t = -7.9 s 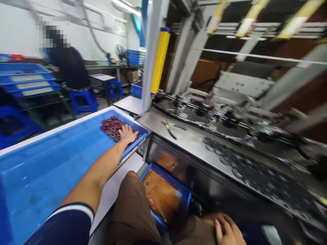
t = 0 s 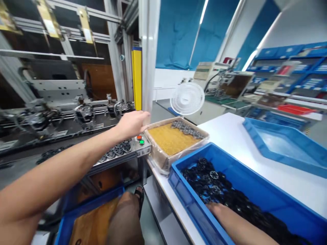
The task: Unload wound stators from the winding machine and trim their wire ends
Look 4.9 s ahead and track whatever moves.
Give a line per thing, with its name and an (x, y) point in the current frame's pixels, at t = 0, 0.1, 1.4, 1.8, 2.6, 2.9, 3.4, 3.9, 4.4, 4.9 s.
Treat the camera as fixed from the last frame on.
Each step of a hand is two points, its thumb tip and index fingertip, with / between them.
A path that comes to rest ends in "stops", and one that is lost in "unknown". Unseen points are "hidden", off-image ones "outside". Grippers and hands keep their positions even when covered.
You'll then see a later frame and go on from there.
silver stator core: hidden hidden (99, 211) outside outside outside outside outside outside (124, 217)
black plastic stator end cap: hidden hidden hidden outside outside outside outside outside outside (125, 225)
left hand: (148, 129)/(148, 120) (166, 128)/(165, 124) (108, 228)/(111, 198) outside/(152, 237) outside/(147, 231) outside/(148, 232) outside/(149, 234) outside/(148, 234) outside/(152, 239) (124, 225)/(135, 206)

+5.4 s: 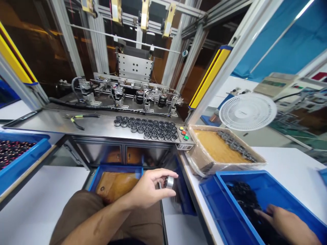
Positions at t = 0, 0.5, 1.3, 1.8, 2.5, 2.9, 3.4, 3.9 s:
silver stator core: (170, 182) (198, 208) (205, 227) (204, 228) (204, 230) (208, 238) (214, 244) (214, 244)
black plastic stator end cap: (166, 182) (193, 204) (199, 222) (197, 224) hidden hidden hidden hidden
black plastic stator end cap: hidden (230, 231) (217, 234) (216, 236) (219, 243) outside outside outside
left hand: (177, 196)/(178, 177) (208, 238)/(207, 200) outside/(214, 219) outside/(213, 222) outside/(215, 227) outside/(222, 228) outside/(224, 237) outside/(224, 230)
right hand: (254, 200)/(270, 218) (238, 234)/(225, 218) (218, 243)/(221, 227) outside/(219, 231) outside/(222, 235) outside/(227, 213) outside/(217, 222) outside/(215, 218)

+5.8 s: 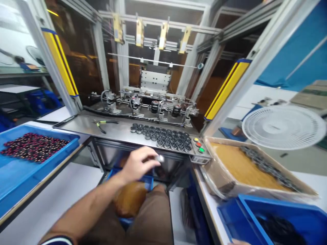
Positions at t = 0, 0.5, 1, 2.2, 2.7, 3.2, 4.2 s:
silver stator core: (160, 159) (127, 126) hidden hidden hidden hidden hidden
silver stator core: hidden hidden hidden hidden (226, 183) outside outside
left hand: (160, 162)/(157, 158) (131, 126)/(130, 122) (135, 121)/(133, 117) (273, 179)/(270, 172) (226, 186)/(229, 171) outside outside

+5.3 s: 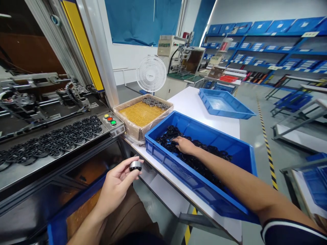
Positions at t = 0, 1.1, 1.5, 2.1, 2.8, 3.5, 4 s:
silver stator core: (135, 165) (154, 176) (151, 176) (150, 177) (153, 179) (28, 177) hidden
black plastic stator end cap: (136, 169) (149, 177) (146, 177) (145, 178) hidden hidden hidden
black plastic stator end cap: hidden (158, 176) (156, 176) (154, 177) (156, 183) hidden hidden
left hand: (139, 170)/(140, 158) (164, 195)/(160, 165) (161, 192)/(156, 164) (158, 193)/(156, 165) (157, 191)/(157, 161) (35, 178)/(37, 170) outside
right hand: (172, 144)/(172, 141) (161, 178)/(156, 173) (162, 178)/(155, 172) (161, 180)/(153, 174) (160, 183)/(153, 151) unknown

